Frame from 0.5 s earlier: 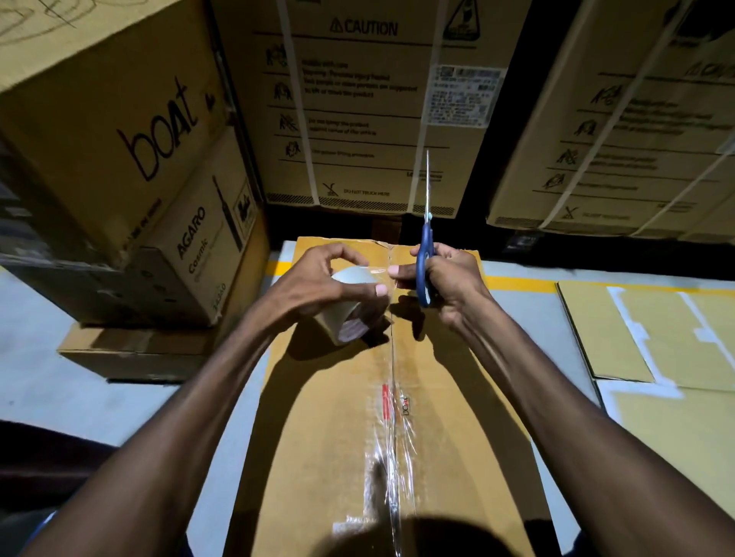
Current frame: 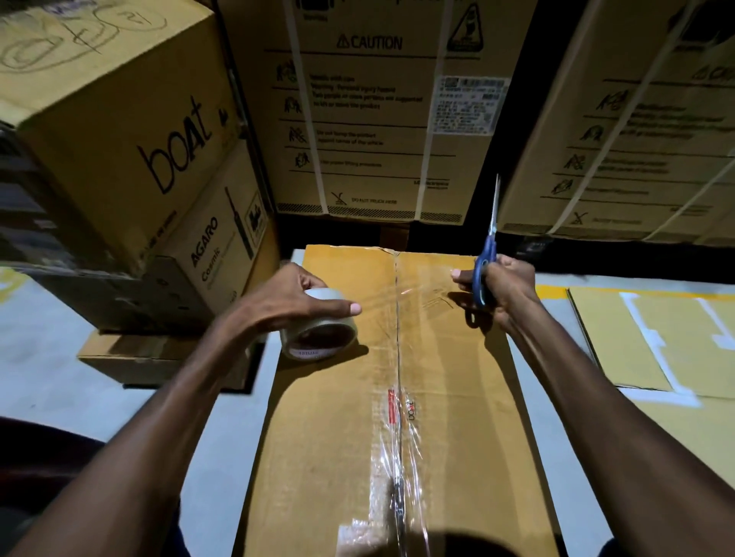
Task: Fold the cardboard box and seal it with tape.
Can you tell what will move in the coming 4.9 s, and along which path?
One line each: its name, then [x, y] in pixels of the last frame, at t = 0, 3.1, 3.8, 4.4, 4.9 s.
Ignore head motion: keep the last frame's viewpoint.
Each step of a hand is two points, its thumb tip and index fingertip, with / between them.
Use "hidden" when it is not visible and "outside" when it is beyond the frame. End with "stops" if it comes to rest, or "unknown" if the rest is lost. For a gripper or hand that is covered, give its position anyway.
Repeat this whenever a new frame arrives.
roll of clear tape: [318, 330] [277, 268] [279, 271] [279, 278] [277, 280]
blue-handled scissors: [489, 250] [481, 232] [418, 223] [369, 225] [302, 225]
left hand: [356, 312]/[329, 313] [315, 242]/[293, 244] [304, 239]/[302, 241] [303, 249]/[305, 251] [300, 249]/[299, 253]
right hand: [449, 277]/[470, 264] [466, 257]/[482, 255] [422, 252]/[429, 246] [373, 256]/[379, 246] [289, 252]/[307, 239]

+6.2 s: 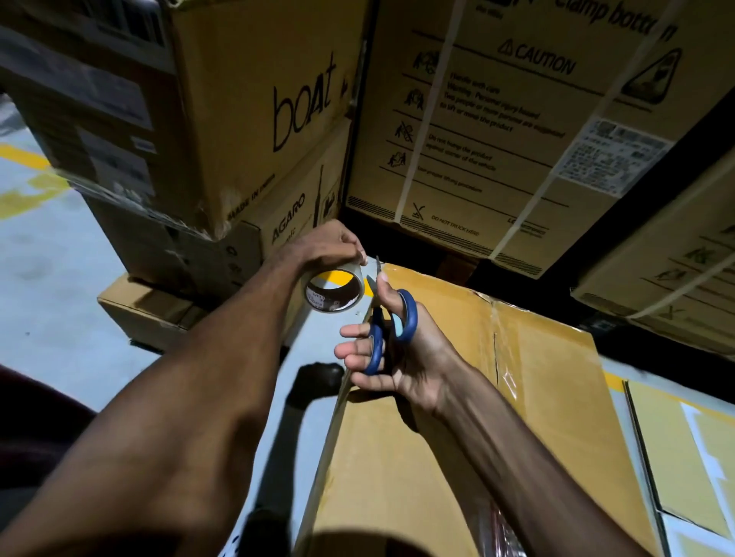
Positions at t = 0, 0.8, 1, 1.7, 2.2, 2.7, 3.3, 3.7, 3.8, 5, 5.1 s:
roll of clear tape: [334, 288] [326, 286] [349, 301] [331, 292] hidden hidden hidden hidden hidden outside hidden
blue-handled scissors: [385, 316] [553, 294] [622, 303] [627, 331] [146, 456] outside outside outside outside outside outside
left hand: [363, 259]/[364, 266] [372, 243]/[334, 262] [382, 260]/[352, 267] [334, 242]/[334, 241] outside unknown
right hand: [375, 273]/[339, 337] [520, 320]/[544, 298] [595, 333]/[611, 313] [584, 381]/[595, 357] [127, 535]/[232, 428] outside outside outside outside [474, 463]/[477, 415] [514, 471]/[513, 424]

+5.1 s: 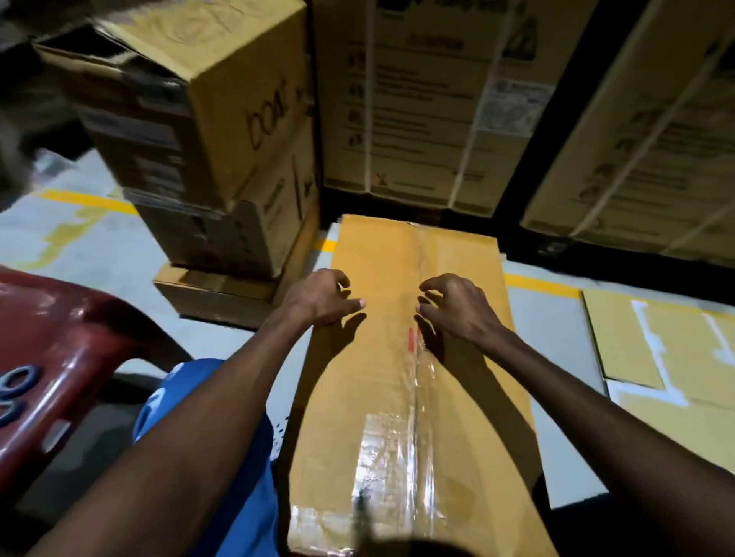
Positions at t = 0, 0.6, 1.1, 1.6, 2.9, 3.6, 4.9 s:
long orange-brown cardboard box: [416, 379] [419, 359] [474, 223] [458, 243] [460, 312] [451, 338] [458, 342]
left hand: [365, 303]/[345, 286] [366, 272]/[343, 279] [293, 125]/[337, 161] [383, 194]/[363, 224] [373, 412]/[363, 360] [383, 375]/[356, 351] [398, 327]/[382, 259]
right hand: [418, 307]/[422, 287] [474, 292]/[490, 291] [648, 194]/[600, 207] [551, 236]/[556, 249] [528, 399]/[542, 363] [529, 483]/[572, 421] [506, 408]/[557, 352]

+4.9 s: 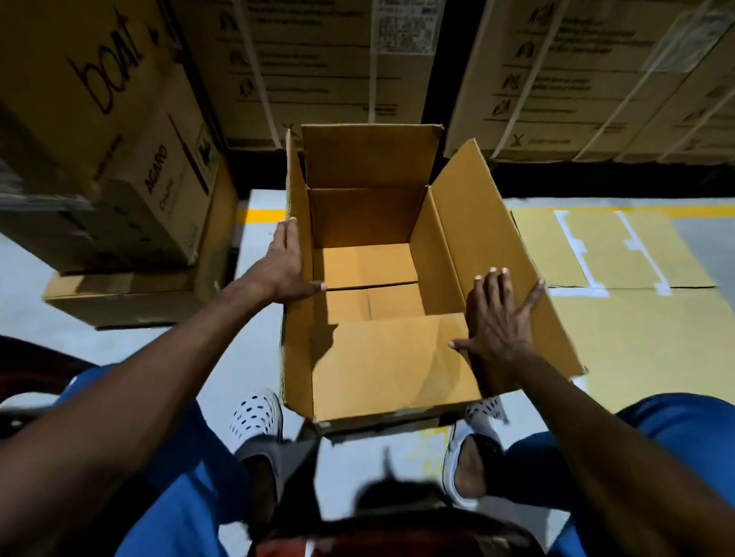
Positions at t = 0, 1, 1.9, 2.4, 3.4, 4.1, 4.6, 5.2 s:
long orange-brown cardboard box: [390, 287] [393, 281] [398, 298] [401, 304] [346, 289] [274, 226] [261, 231] [261, 231]
left hand: [324, 286]/[291, 217] [310, 228]/[308, 166] [312, 220]/[310, 167] [341, 273]/[343, 241] [311, 302]/[257, 313] [272, 253]/[245, 236] [360, 266]/[344, 241] [565, 336]/[549, 309]
right hand: [448, 339]/[486, 275] [410, 148]/[445, 114] [416, 248]/[414, 220] [451, 220]/[483, 181] [371, 292]/[408, 276] [301, 226]/[326, 209] [373, 261]/[392, 245] [580, 371]/[618, 359]

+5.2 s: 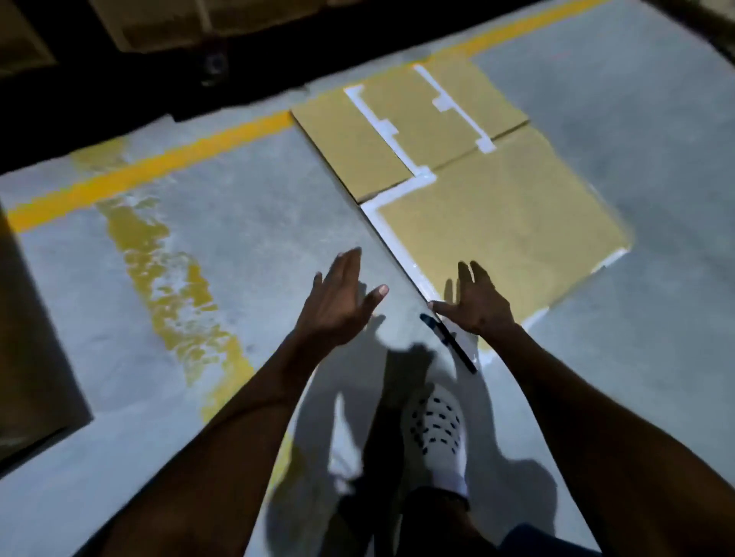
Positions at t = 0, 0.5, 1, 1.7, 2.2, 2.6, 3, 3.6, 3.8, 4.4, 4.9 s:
pale cardboard box with white strips: [465, 195] [459, 201] [425, 184] [90, 252] outside outside outside outside outside outside outside
left hand: [383, 284]/[356, 246] [404, 295]/[384, 256] [287, 273]/[231, 288] unknown
right hand: [428, 303]/[463, 262] [447, 308]/[470, 281] [447, 151]/[447, 172] unknown

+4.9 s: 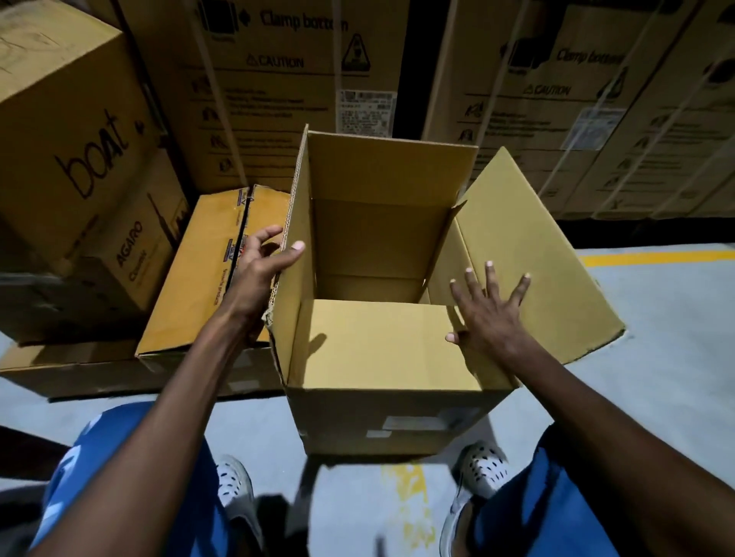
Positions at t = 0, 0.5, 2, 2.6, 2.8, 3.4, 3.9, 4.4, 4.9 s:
pale cardboard box with white strips: [396, 304] [392, 296] [396, 316] [389, 313] [393, 313] [301, 326] stops
left hand: [306, 240]/[288, 222] [306, 197]/[294, 200] [351, 227]/[350, 217] [385, 313]/[382, 282] [384, 306]/[382, 281] outside outside outside outside
right hand: [443, 336]/[455, 279] [429, 212]/[470, 161] [450, 248]/[449, 215] [407, 306]/[400, 282] [407, 306]/[403, 278] outside outside outside outside

